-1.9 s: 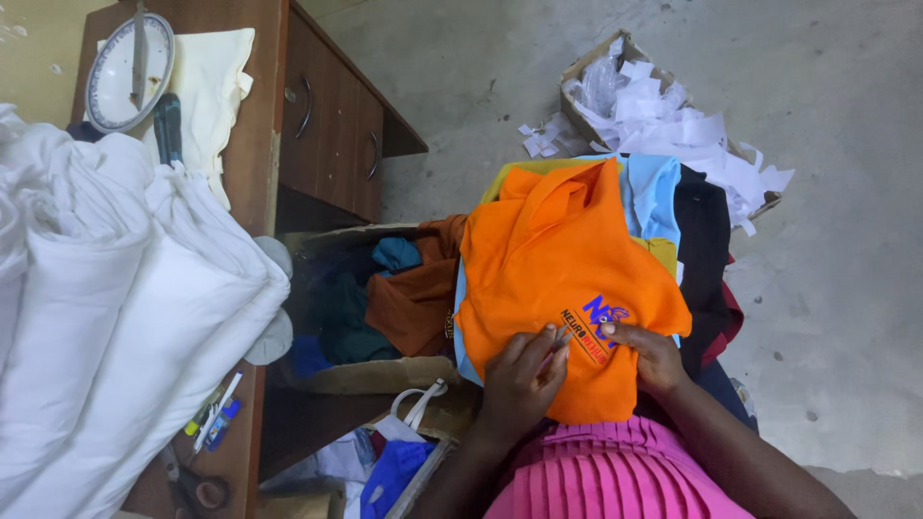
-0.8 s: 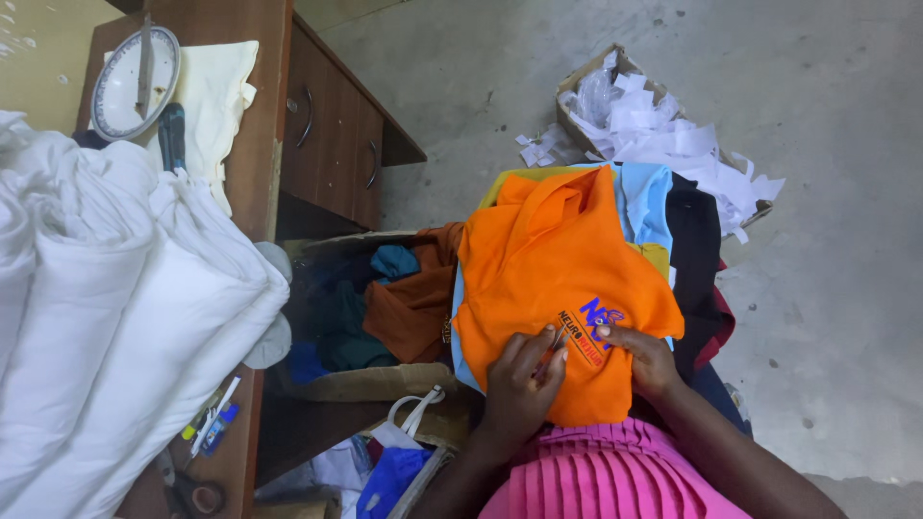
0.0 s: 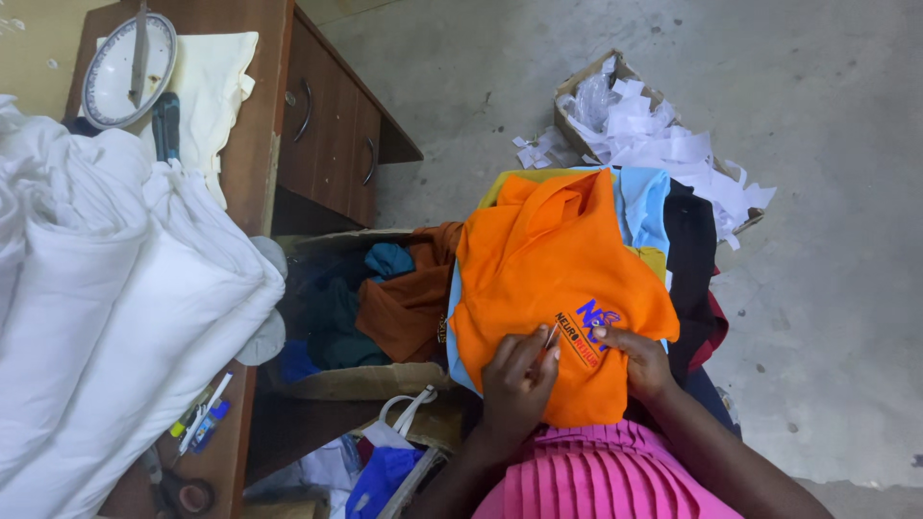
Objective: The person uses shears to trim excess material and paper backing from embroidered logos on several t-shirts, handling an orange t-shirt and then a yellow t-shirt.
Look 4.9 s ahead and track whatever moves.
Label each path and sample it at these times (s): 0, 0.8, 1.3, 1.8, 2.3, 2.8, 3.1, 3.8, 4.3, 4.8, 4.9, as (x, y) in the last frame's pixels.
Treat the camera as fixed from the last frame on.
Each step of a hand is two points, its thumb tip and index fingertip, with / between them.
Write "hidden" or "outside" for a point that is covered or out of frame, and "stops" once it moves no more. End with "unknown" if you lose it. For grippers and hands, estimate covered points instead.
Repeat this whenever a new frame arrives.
small thread shears: (547, 346) (550, 344) (550, 345) (551, 345) (549, 346) (544, 347) (547, 346) (548, 346) (540, 341) (580, 391) (559, 387)
left hand: (555, 349)/(547, 328) (558, 350)/(552, 328) (559, 353)/(551, 331) (557, 352)/(551, 331) (557, 351)/(549, 330) (555, 348)/(547, 330) (554, 348)/(547, 330) (555, 345)/(548, 327) (550, 348)/(537, 328) (579, 402)/(613, 395) (565, 336)/(585, 308)
right hand: (603, 352)/(599, 332) (601, 358)/(597, 335) (603, 359)/(599, 339) (598, 335)/(587, 327) (602, 356)/(597, 337) (598, 366)/(593, 342) (600, 365)/(596, 343) (603, 364)/(597, 341) (592, 328)/(587, 308) (620, 310)/(600, 313) (631, 312)/(606, 306)

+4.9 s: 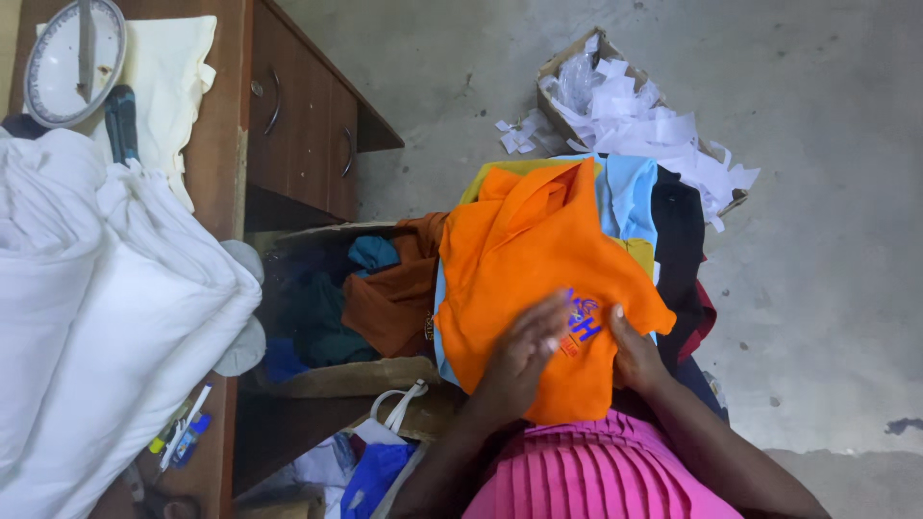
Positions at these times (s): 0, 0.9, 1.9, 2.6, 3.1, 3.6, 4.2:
orange embroidered t-shirt: (542, 277) (550, 310) (564, 250) (560, 258) (553, 246) (566, 266) (564, 262)
small thread shears: (551, 392) (359, 367) hidden (368, 313) hidden hidden hidden
left hand: (554, 336)/(574, 306) (395, 361)/(398, 340) (445, 332)/(461, 326) (385, 301)/(367, 277) (530, 324)/(535, 303) (486, 264)/(479, 264) (536, 349)/(541, 349)
right hand: (620, 303)/(594, 297) (652, 319)/(643, 287) (651, 345)/(639, 363) (626, 267)/(615, 269) (613, 294)/(600, 276) (576, 285)/(568, 279) (611, 266)/(589, 260)

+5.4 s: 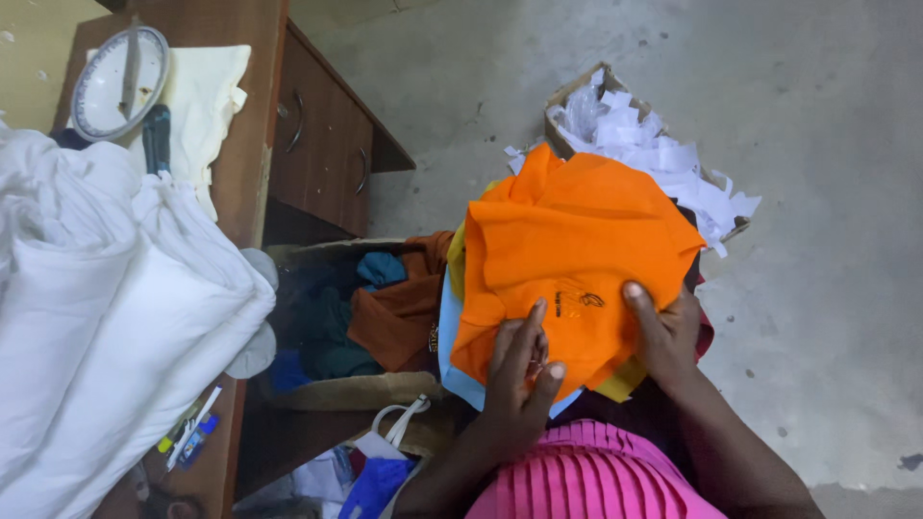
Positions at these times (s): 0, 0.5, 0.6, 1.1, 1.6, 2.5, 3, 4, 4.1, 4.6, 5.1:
small thread shears: (535, 358) (553, 345) (556, 340) (554, 349) (551, 340) (560, 331) (545, 330) (551, 338) (549, 338) (605, 419) (528, 345)
left hand: (553, 363)/(540, 302) (568, 350)/(560, 327) (568, 346)/(562, 327) (562, 350)/(554, 332) (563, 343)/(555, 327) (563, 341)/(559, 323) (555, 333)/(547, 317) (560, 339)/(555, 321) (558, 342)/(554, 322) (609, 422)/(639, 399) (546, 339)/(537, 301)
right hand: (635, 284)/(630, 268) (624, 283)/(606, 266) (602, 328)/(622, 279) (584, 295)/(580, 280) (584, 297)/(580, 281) (585, 297)/(578, 278) (601, 305)/(589, 280) (603, 301)/(601, 266) (596, 300)/(596, 264) (592, 298)/(589, 265) (589, 301)/(582, 270)

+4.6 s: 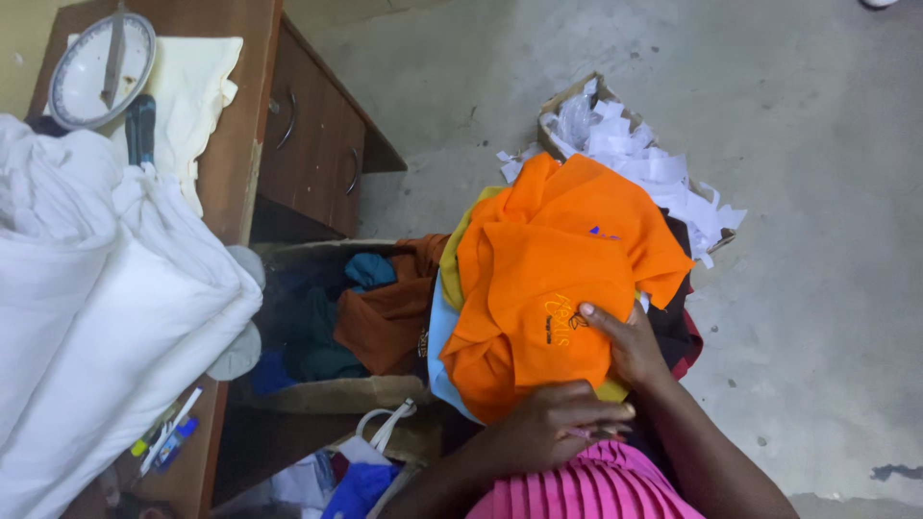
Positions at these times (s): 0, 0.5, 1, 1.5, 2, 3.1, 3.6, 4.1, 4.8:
small thread shears: (596, 430) (519, 353) (546, 351) (543, 350) (541, 343) (520, 384) (503, 389) (555, 412) (560, 351)
left hand: (598, 432)/(630, 410) (537, 347)/(530, 308) (554, 356)/(554, 334) (546, 353)/(553, 333) (547, 347)/(553, 341) (541, 376)/(537, 363) (541, 387)/(537, 381) (570, 415)/(586, 389) (575, 353)/(569, 325)
right hand: (584, 307)/(581, 273) (581, 310)/(574, 279) (574, 335)/(570, 297) (570, 335)/(565, 295) (570, 333)/(566, 292) (599, 310)/(598, 269) (631, 374)/(617, 374) (577, 318)/(575, 293) (586, 298)/(590, 278)

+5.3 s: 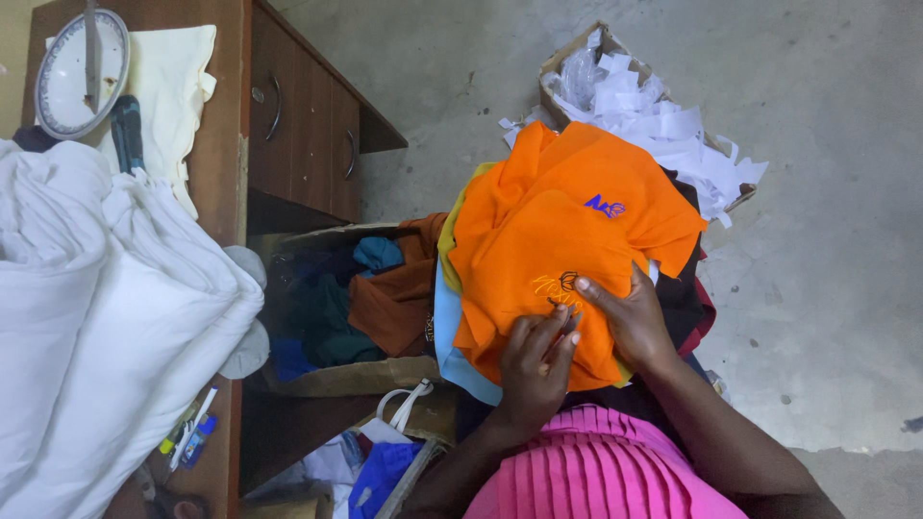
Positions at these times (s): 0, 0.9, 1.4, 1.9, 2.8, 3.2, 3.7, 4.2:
small thread shears: (562, 333) (566, 330) (564, 322) (556, 329) (548, 351) (552, 348) (551, 345) (552, 340)
right hand: (579, 281)/(580, 261) (578, 280)/(579, 260) (581, 281)/(583, 256) (585, 280)/(585, 253) (573, 303)/(574, 271) (577, 293)/(573, 271) stops

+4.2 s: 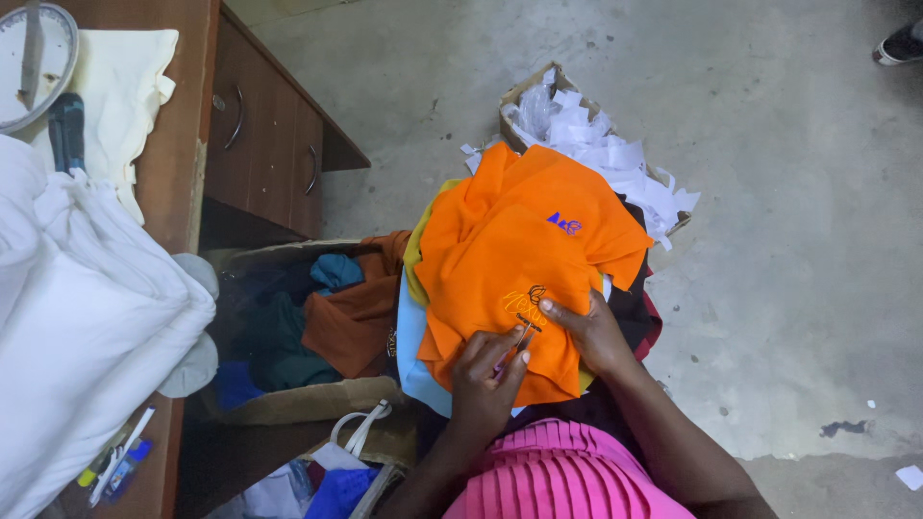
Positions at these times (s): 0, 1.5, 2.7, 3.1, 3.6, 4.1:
left hand: (524, 352)/(522, 330) (527, 352)/(527, 328) (525, 348)/(523, 326) (508, 340)/(510, 320) (525, 350)/(524, 327) (531, 346)/(533, 327)

